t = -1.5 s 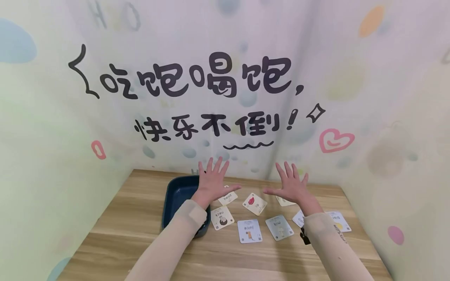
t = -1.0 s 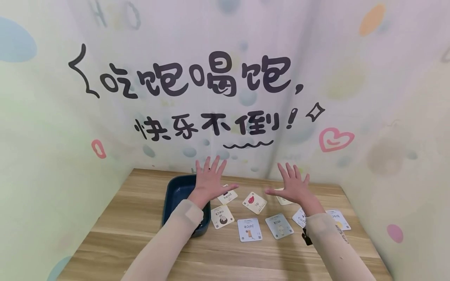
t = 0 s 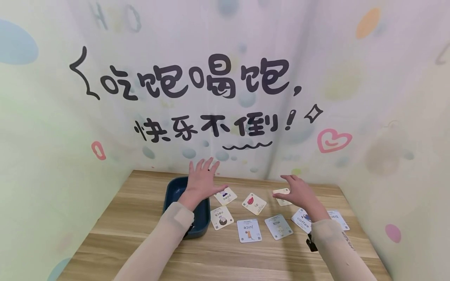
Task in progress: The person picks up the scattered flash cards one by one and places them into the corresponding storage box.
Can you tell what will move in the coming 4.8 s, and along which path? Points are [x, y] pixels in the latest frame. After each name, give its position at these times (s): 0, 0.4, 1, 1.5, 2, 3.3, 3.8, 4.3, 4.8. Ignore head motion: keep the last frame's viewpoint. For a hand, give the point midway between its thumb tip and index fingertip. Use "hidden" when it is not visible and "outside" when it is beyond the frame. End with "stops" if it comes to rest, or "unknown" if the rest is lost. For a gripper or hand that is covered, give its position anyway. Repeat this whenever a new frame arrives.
left hand: [222, 173] [219, 174] [216, 175] [213, 178] [210, 183] [195, 200] [191, 207] [188, 212] [185, 216]
right hand: [276, 186] [278, 188] [282, 192] [285, 196] [289, 200] [305, 214] [310, 219] [314, 222] [316, 224]

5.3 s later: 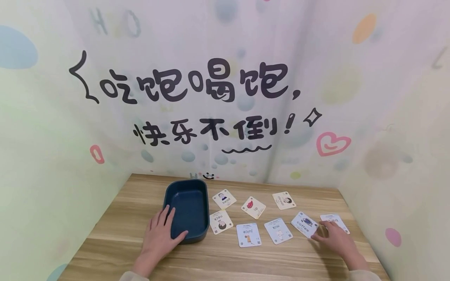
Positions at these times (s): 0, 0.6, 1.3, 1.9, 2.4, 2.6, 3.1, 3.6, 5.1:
right hand: [314, 229] [316, 229] [324, 227] [334, 225] [336, 226] [338, 227] [338, 230] [339, 232] [341, 227]

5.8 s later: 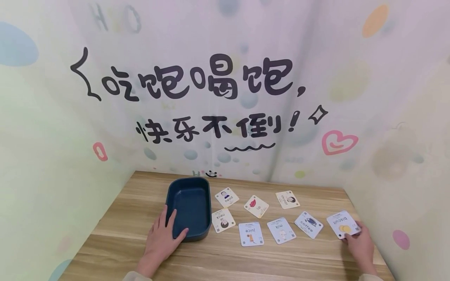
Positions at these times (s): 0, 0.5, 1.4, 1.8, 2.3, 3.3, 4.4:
light blue biscuit flash card: [343, 225] [344, 226] [342, 223] [339, 221] [335, 220] [322, 217] [310, 215]
right hand: [352, 229] [351, 229] [350, 227] [347, 226] [342, 224] [332, 220] [317, 219]

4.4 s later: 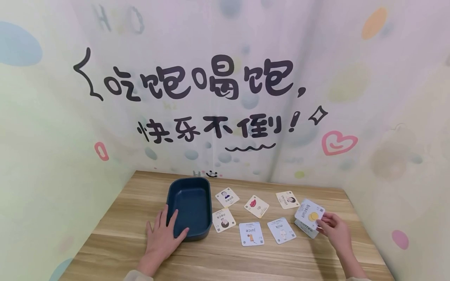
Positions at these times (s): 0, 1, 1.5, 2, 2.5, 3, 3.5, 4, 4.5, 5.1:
light blue biscuit flash card: [310, 215] [298, 214] [295, 216] [292, 219] [289, 220] [285, 221] [280, 221] [274, 219] [270, 219] [264, 220]
right hand: [317, 219] [306, 218] [303, 219] [300, 222] [297, 223] [293, 224] [288, 223] [282, 222] [278, 221] [271, 222]

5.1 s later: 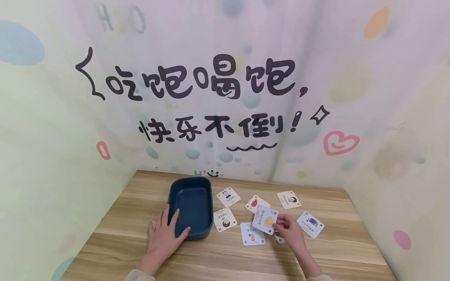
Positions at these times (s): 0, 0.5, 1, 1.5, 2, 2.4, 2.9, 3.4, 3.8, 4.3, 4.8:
light blue biscuit flash card: [265, 220] [262, 221] [258, 221] [252, 220] [245, 220] [242, 219] [238, 217] [233, 215] [228, 214] [224, 208] [217, 203]
right hand: [273, 222] [269, 223] [266, 222] [259, 221] [253, 221] [249, 220] [245, 218] [241, 216] [236, 214] [231, 209] [225, 204]

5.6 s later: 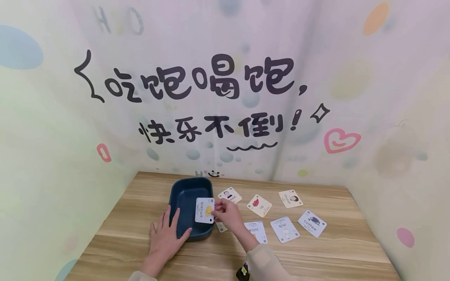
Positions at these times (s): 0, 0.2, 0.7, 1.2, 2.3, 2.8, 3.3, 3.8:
light blue biscuit flash card: [205, 211] [204, 212] [195, 223] stops
right hand: [211, 209] [210, 210] [210, 211] [213, 211] [227, 213] [233, 216] [239, 217] [251, 218]

